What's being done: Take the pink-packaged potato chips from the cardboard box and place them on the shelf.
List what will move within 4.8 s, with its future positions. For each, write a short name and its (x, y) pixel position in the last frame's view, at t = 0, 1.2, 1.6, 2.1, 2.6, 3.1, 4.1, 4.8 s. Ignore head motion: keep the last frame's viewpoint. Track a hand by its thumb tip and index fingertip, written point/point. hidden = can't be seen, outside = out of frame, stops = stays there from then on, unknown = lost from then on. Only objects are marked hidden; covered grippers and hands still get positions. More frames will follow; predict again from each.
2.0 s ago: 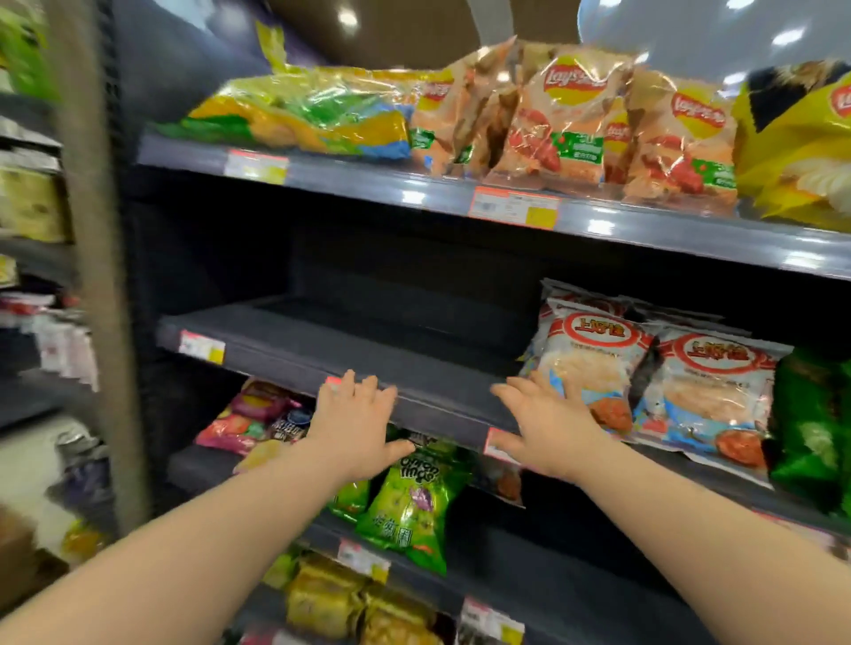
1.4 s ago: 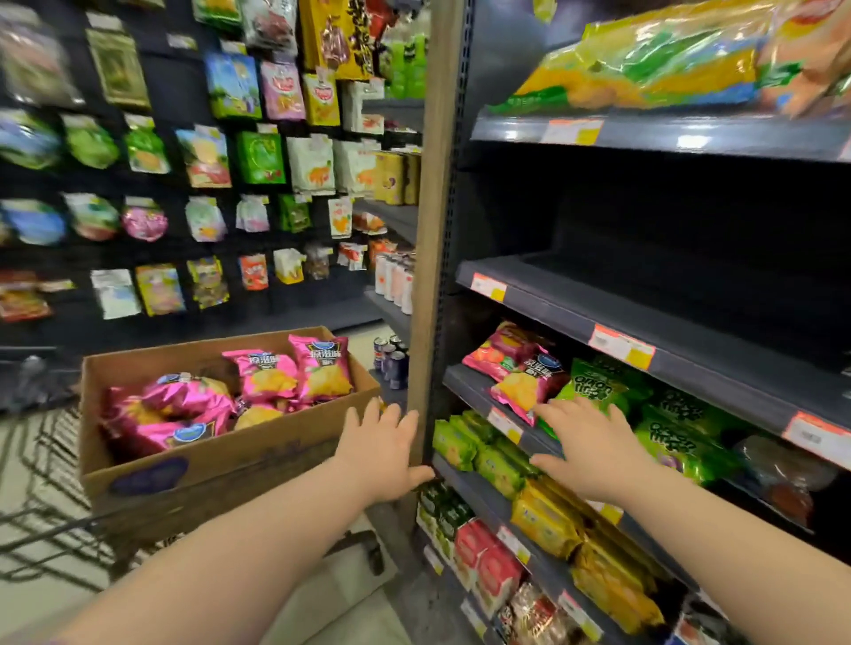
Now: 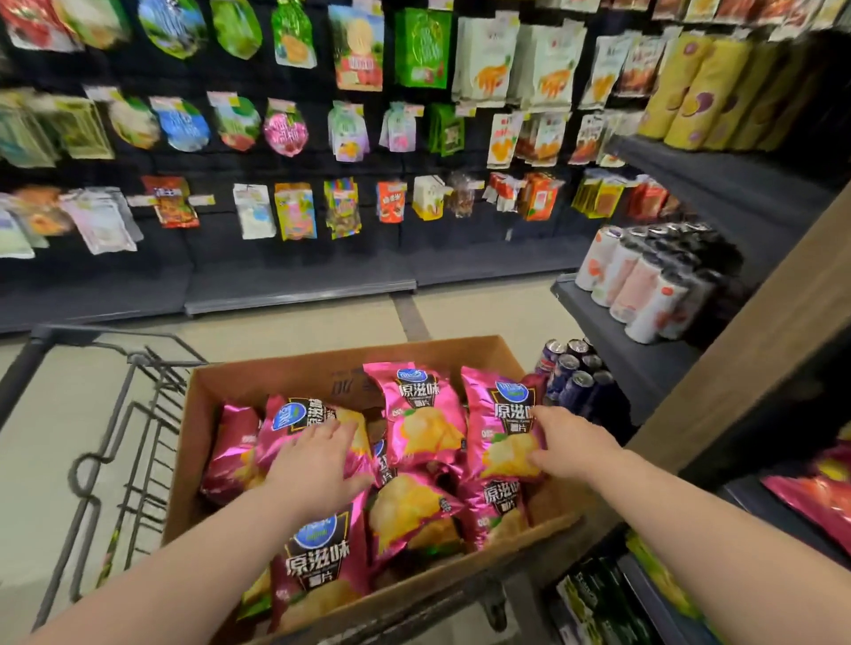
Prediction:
pink potato chip bag: (505, 423) (501, 429) (500, 434) (527, 402) (817, 399) outside outside outside
pink potato chip bag: (418, 412) (417, 411) (420, 410) (431, 377) (583, 355) outside outside outside
left hand: (376, 467)/(355, 410) (424, 423)/(397, 422) (425, 424)/(399, 409) (425, 392)/(413, 374) (565, 380)/(569, 354) outside outside outside
right hand: (524, 452)/(530, 412) (506, 444)/(529, 431) (504, 448)/(535, 435) (531, 421)/(569, 407) (830, 434)/outside outside outside outside

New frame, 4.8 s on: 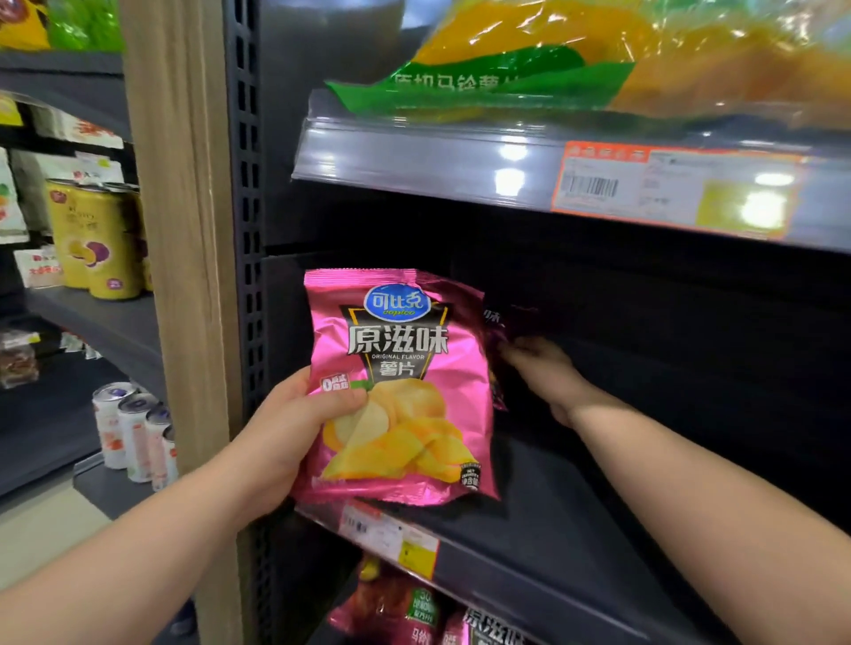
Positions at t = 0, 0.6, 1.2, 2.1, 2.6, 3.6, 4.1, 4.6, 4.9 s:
pink potato chip bag: (503, 339) (454, 346) (454, 346) (454, 346) (454, 346) hidden hidden hidden hidden
pink potato chip bag: (396, 388) (536, 358) (565, 360) (559, 362) (558, 372) stops
left hand: (376, 405)/(376, 376) (491, 408)/(456, 365) (450, 472)/(434, 423) (438, 439)/(411, 402) (264, 562)/(223, 501) unknown
right hand: (493, 344)/(505, 339) (559, 382)/(559, 366) (572, 367)/(595, 365) (519, 383)/(525, 330) (281, 508)/(288, 434) unknown

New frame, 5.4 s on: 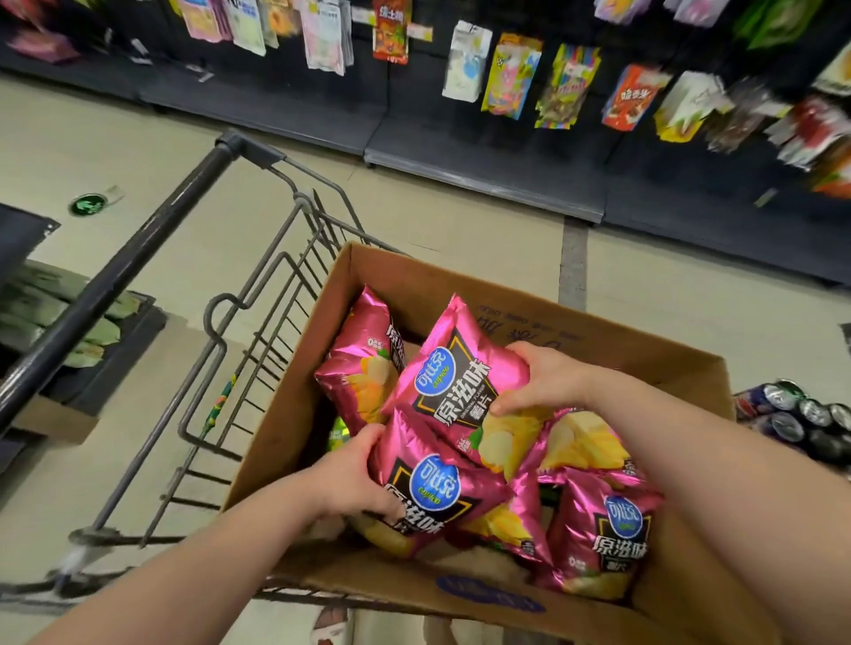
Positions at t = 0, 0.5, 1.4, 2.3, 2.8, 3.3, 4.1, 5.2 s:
pink potato chip bag: (465, 392) (700, 347) hidden hidden hidden hidden hidden hidden
pink potato chip bag: (428, 488) (470, 442) hidden hidden hidden hidden hidden hidden
left hand: (404, 517)/(390, 429) (495, 449)/(462, 361) unknown
right hand: (488, 407)/(498, 357) (712, 388)/(763, 361) unknown

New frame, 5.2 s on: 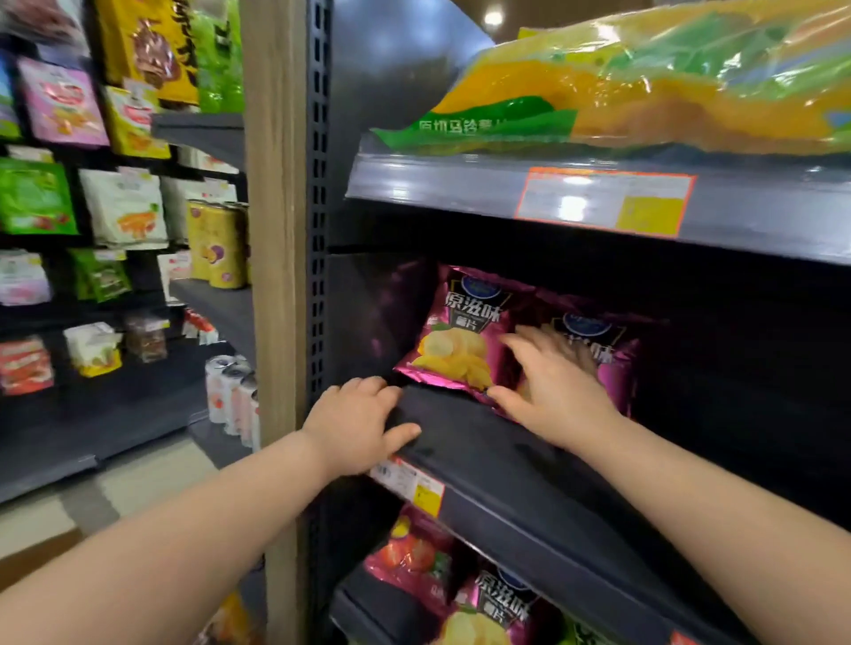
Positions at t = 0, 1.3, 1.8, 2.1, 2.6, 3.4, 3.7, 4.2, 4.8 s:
pink potato chip bag: hidden outside outside outside outside outside outside (136, 542) (387, 440)
pink potato chip bag: hidden outside outside outside outside outside outside (326, 453) (574, 401)
left hand: (425, 426)/(401, 389) outside outside outside outside outside outside (134, 567)/(176, 503) (373, 464)/(357, 411)
right hand: (487, 384)/(498, 328) outside outside outside outside outside outside/(94, 519) (345, 477)/(424, 402) (565, 416)/(626, 387)

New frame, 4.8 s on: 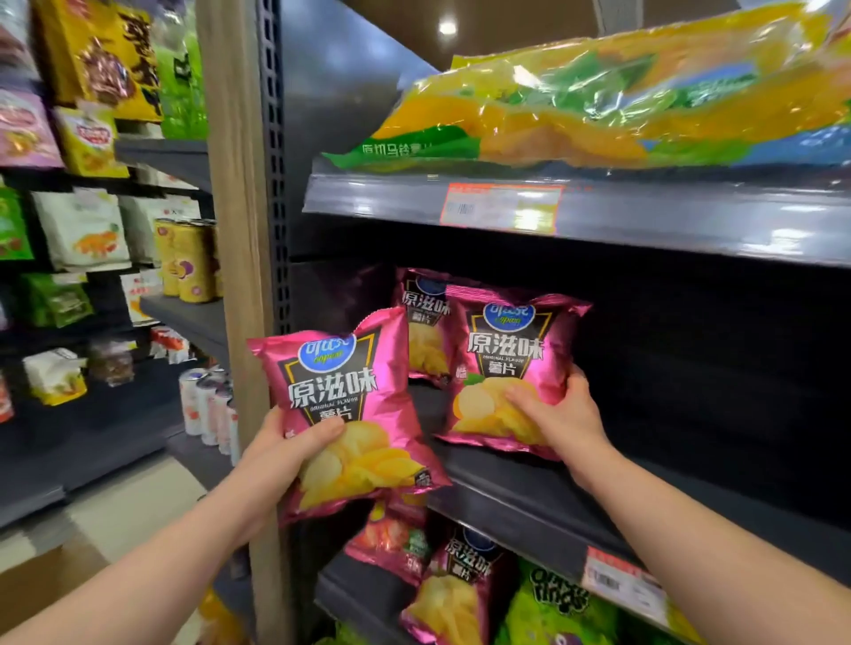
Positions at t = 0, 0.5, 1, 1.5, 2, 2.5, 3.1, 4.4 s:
pink potato chip bag: (348, 412) (375, 349) (399, 350) (396, 349) (394, 348) (394, 331) stops
left hand: (338, 432)/(326, 397) (370, 357)/(359, 337) (392, 354)/(379, 323) (392, 353)/(375, 316) (382, 367)/(354, 316) (207, 539)/(179, 460) outside outside
right hand: (503, 387)/(557, 360) (490, 387)/(550, 365) (503, 405)/(561, 372) (499, 403)/(547, 373) (496, 383)/(535, 312) (284, 522)/(282, 469) outside outside

